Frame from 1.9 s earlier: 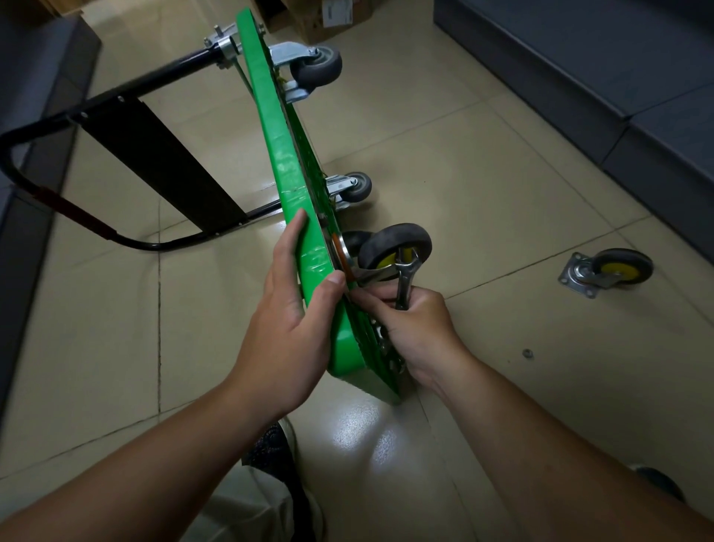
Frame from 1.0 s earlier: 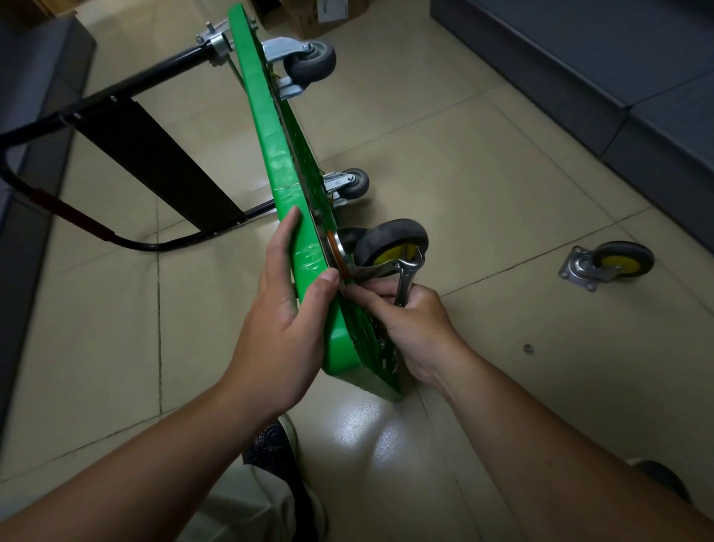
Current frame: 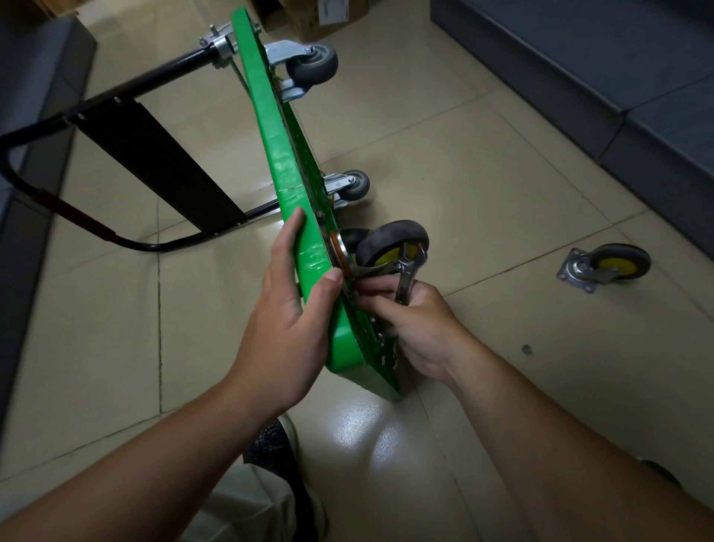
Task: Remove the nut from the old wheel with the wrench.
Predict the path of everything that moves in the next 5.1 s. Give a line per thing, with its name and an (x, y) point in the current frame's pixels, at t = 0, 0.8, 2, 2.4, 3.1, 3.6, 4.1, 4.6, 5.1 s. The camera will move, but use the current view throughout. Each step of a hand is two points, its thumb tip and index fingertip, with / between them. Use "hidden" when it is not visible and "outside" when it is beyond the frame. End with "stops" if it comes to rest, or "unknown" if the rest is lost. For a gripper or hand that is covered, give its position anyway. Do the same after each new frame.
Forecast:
silver open-end wrench: (404, 288) (407, 290) (410, 293) (408, 293) (409, 293) (409, 293) (409, 291) (411, 292) (435, 301)
right hand: (354, 300)/(353, 291) (351, 291)/(353, 299) (354, 294)/(356, 291) (354, 302)/(352, 293) (354, 298)/(354, 288) (354, 296)/(355, 291) (358, 301)/(357, 289) (356, 289)/(355, 296) (381, 317)/(398, 313)

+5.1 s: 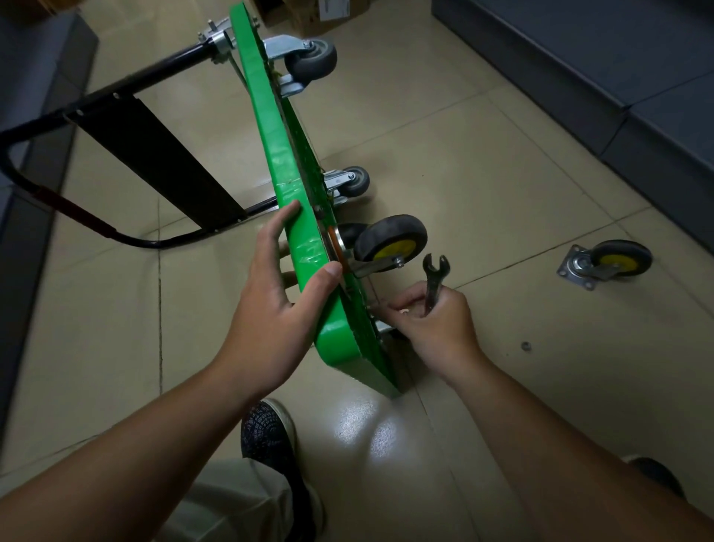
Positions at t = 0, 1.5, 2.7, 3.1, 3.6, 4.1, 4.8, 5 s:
silver open-end wrench: (432, 297) (519, 328) (487, 225) (420, 235) (371, 274) (311, 245) (300, 249) (299, 247)
green platform cart with black handle: (295, 200) (382, 224) (292, 179) (269, 205) (278, 223) (277, 218) stops
small steel nut: (405, 312) (521, 334) (512, 347) stops
small steel nut: (319, 209) (319, 209) (319, 209) (319, 209) (319, 209) (293, 271) (291, 291) (291, 292)
left hand: (336, 264)/(300, 193) (508, 375)/(519, 364) (350, 249)/(317, 204) (311, 314)/(292, 253) (271, 267)/(273, 270) (274, 264)/(266, 277) (283, 267)/(271, 214) (274, 268)/(271, 215)
right hand: (377, 312)/(395, 309) (503, 346)/(525, 344) (482, 224)/(451, 246) (424, 222)/(397, 238) (349, 239)/(338, 265) (309, 228)/(323, 238) (274, 241)/(301, 238) (259, 262)/(291, 252)

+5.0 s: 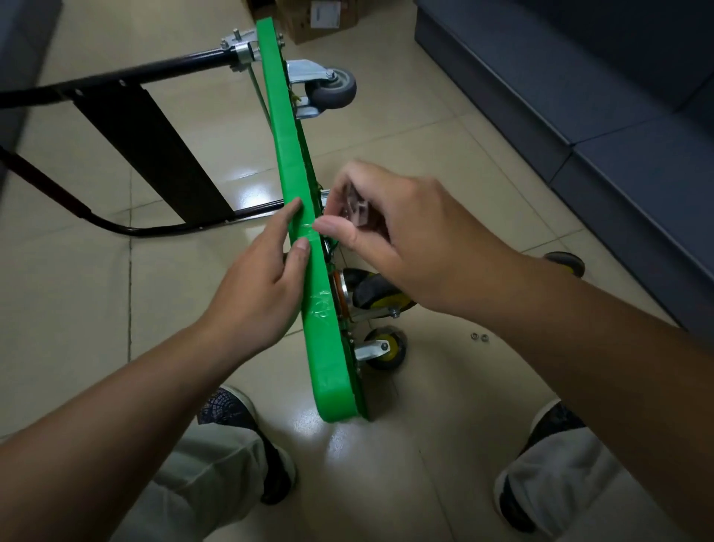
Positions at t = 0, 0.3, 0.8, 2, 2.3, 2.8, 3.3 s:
silver open-end wrench: (351, 212) (321, 281) (361, 287) (361, 274) (344, 264) (340, 278) (339, 276)
right hand: (322, 219)/(341, 217) (293, 275)/(309, 267) (376, 302)/(374, 247) (363, 273)/(362, 270) (341, 261)/(342, 257) (342, 289)/(336, 282) (338, 303)/(364, 324)

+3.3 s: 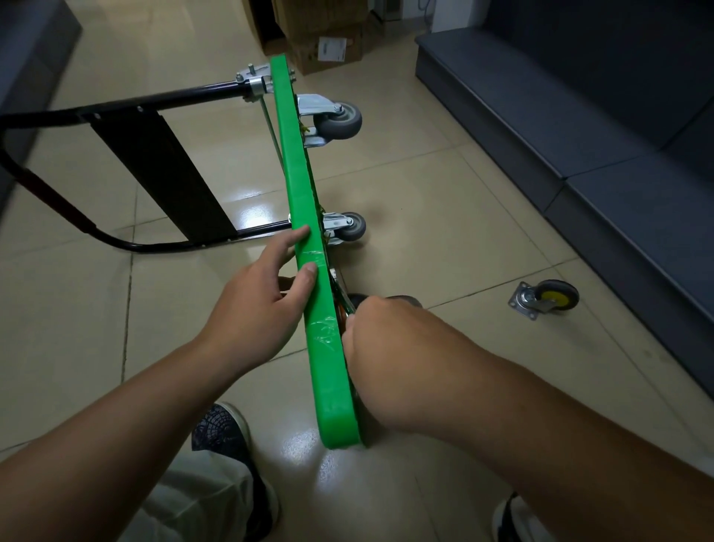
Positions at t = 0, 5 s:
silver open-end wrench: (348, 304) (352, 325)
right hand: (345, 330)/(371, 352) (353, 365)/(351, 379)

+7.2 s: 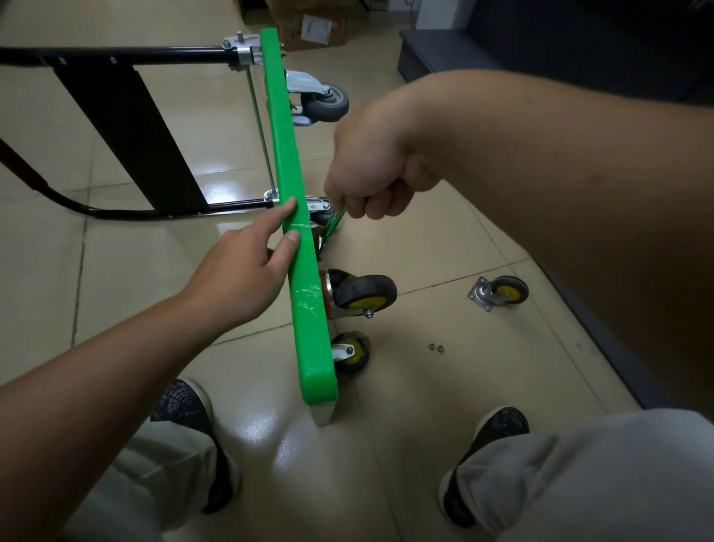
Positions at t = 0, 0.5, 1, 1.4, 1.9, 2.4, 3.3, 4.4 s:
silver open-end wrench: hidden hidden (321, 229) (328, 279) (357, 284) (351, 251) (333, 252) hidden

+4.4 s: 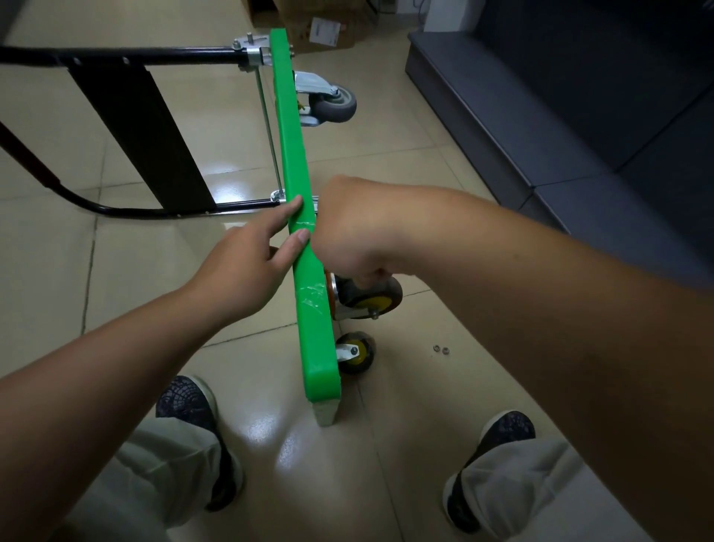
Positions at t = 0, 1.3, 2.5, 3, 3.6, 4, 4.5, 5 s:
silver open-end wrench: hidden (384, 232) (341, 190) (324, 189) (326, 198) (324, 201) (321, 204) (308, 174)
green platform cart with black handle: (299, 197) (298, 198) (311, 188) (307, 187) (306, 187) (306, 187) stops
left hand: (298, 240)/(305, 205) (308, 237)/(296, 188) (312, 228)/(301, 196) (312, 229)/(301, 193) (312, 228)/(300, 194) (312, 230)/(300, 194) (312, 230)/(300, 194) (309, 234)/(305, 210)
right hand: (340, 261)/(333, 264) (394, 222)/(379, 225) (345, 133)/(342, 166) (308, 156)/(303, 172) (312, 167)/(310, 186) (310, 167)/(312, 183) (309, 172)/(306, 193) (301, 189)/(307, 195)

